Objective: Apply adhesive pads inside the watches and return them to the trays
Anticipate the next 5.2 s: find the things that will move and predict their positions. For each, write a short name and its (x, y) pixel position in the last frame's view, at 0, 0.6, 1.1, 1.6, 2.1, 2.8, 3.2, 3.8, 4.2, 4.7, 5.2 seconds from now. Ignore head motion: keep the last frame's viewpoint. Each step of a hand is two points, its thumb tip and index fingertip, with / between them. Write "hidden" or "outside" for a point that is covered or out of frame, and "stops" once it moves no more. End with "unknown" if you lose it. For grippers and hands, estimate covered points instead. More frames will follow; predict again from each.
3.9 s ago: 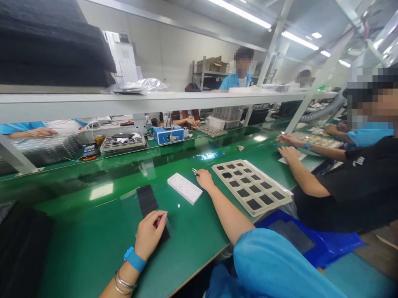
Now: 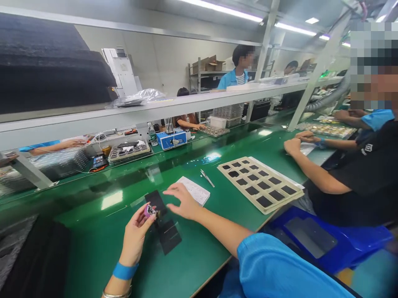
purple smartwatch case: (150, 211) (152, 211) (151, 214) (149, 211) (150, 212) (149, 213) (149, 215) (145, 218) (144, 221) (144, 216) (142, 218)
right hand: (170, 205)/(163, 192) (184, 184)/(178, 180) (155, 209)/(154, 207) (154, 216)/(153, 216) (155, 217)/(153, 216) (160, 211)/(159, 213) (186, 176)/(184, 178) (168, 193)/(167, 192) (156, 210)/(157, 210) (153, 214)/(155, 207) (162, 201)/(163, 189)

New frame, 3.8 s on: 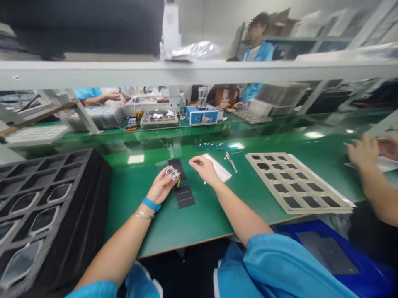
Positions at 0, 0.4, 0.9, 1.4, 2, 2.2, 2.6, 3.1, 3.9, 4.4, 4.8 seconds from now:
purple smartwatch case: (173, 174) (174, 175) (172, 173) (172, 173) (173, 174) (173, 173) (176, 176) (173, 175) (180, 181) (176, 182) (167, 179)
left hand: (173, 175)/(171, 167) (175, 177)/(173, 167) (174, 175)/(171, 167) (174, 176)/(171, 167) (175, 177)/(172, 168) (175, 177)/(172, 168) (178, 181)/(176, 171) (175, 176)/(172, 168) (180, 180)/(179, 176) (178, 180)/(178, 178) (168, 175)/(168, 172)
right hand: (192, 162)/(191, 162) (180, 173)/(180, 173) (176, 175)/(177, 171) (186, 168)/(188, 158) (205, 155)/(204, 147) (192, 160)/(193, 157) (177, 173)/(179, 173) (176, 174)/(173, 171) (178, 174)/(178, 173) (177, 173)/(177, 170) (177, 183)/(175, 185)

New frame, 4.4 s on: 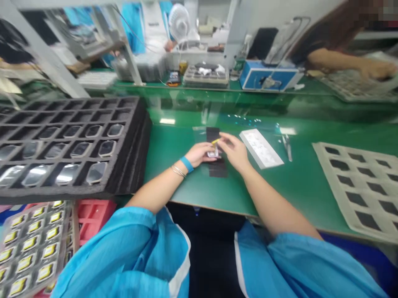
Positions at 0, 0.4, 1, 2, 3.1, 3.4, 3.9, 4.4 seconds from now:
purple smartwatch case: (213, 151) (204, 146) (205, 146) (213, 150) (212, 151) (211, 149) (217, 151) (219, 154)
left hand: (216, 151)/(216, 148) (206, 142)/(206, 140) (208, 142)/(207, 139) (216, 147)/(217, 145) (210, 149)/(214, 145) (211, 144)/(215, 141) (222, 153)/(224, 149) (223, 156)/(226, 153)
right hand: (219, 143)/(218, 139) (212, 154)/(210, 154) (211, 153)/(211, 154) (213, 151)/(217, 150) (215, 148)/(209, 145) (213, 150)/(208, 149) (213, 157)/(211, 143) (212, 158)/(210, 149)

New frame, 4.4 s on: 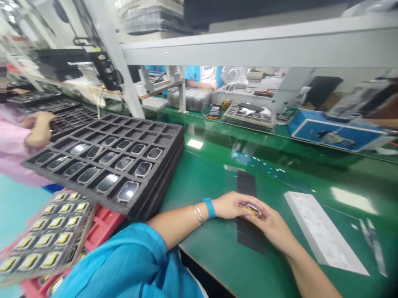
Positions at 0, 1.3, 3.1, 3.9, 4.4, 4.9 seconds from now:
purple smartwatch case: (254, 209) (163, 137) hidden hidden hidden hidden
left hand: (260, 216)/(264, 213) (169, 149)/(168, 125) (169, 136)/(165, 125) (164, 149)/(168, 142) (160, 149)/(170, 145) (159, 146)/(169, 145)
right hand: (243, 211)/(241, 196) (241, 204)/(238, 195) (237, 206)/(231, 201) stops

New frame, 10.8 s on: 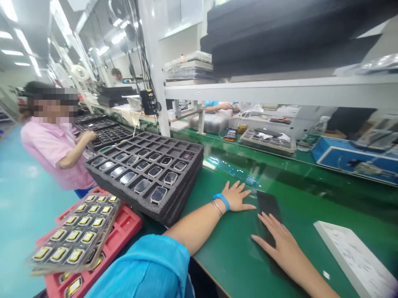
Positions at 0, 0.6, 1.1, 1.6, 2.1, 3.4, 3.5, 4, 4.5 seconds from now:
clear plastic film: (250, 195) (247, 193) (237, 186) (238, 171) (214, 152) hidden hidden hidden hidden
left hand: (257, 207)/(250, 189) (248, 199)/(247, 189) (240, 187)/(232, 178) (239, 178)/(225, 163) (230, 166)/(222, 160) (265, 220)/(267, 211) (262, 219)/(265, 209) (260, 218)/(265, 210) (257, 215)/(263, 207)
right hand: (251, 234)/(254, 215) (263, 227)/(267, 213) (268, 228)/(275, 217) (274, 227)/(275, 216) (270, 228)/(272, 218) (261, 230)/(256, 222) (262, 228)/(257, 220) stops

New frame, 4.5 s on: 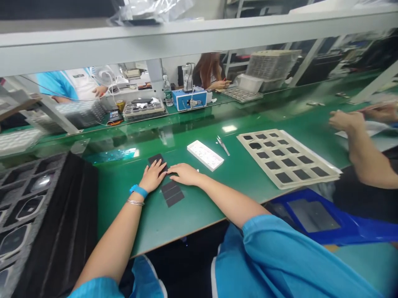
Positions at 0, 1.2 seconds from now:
right hand: (170, 178)/(165, 174) (197, 173)/(199, 169)

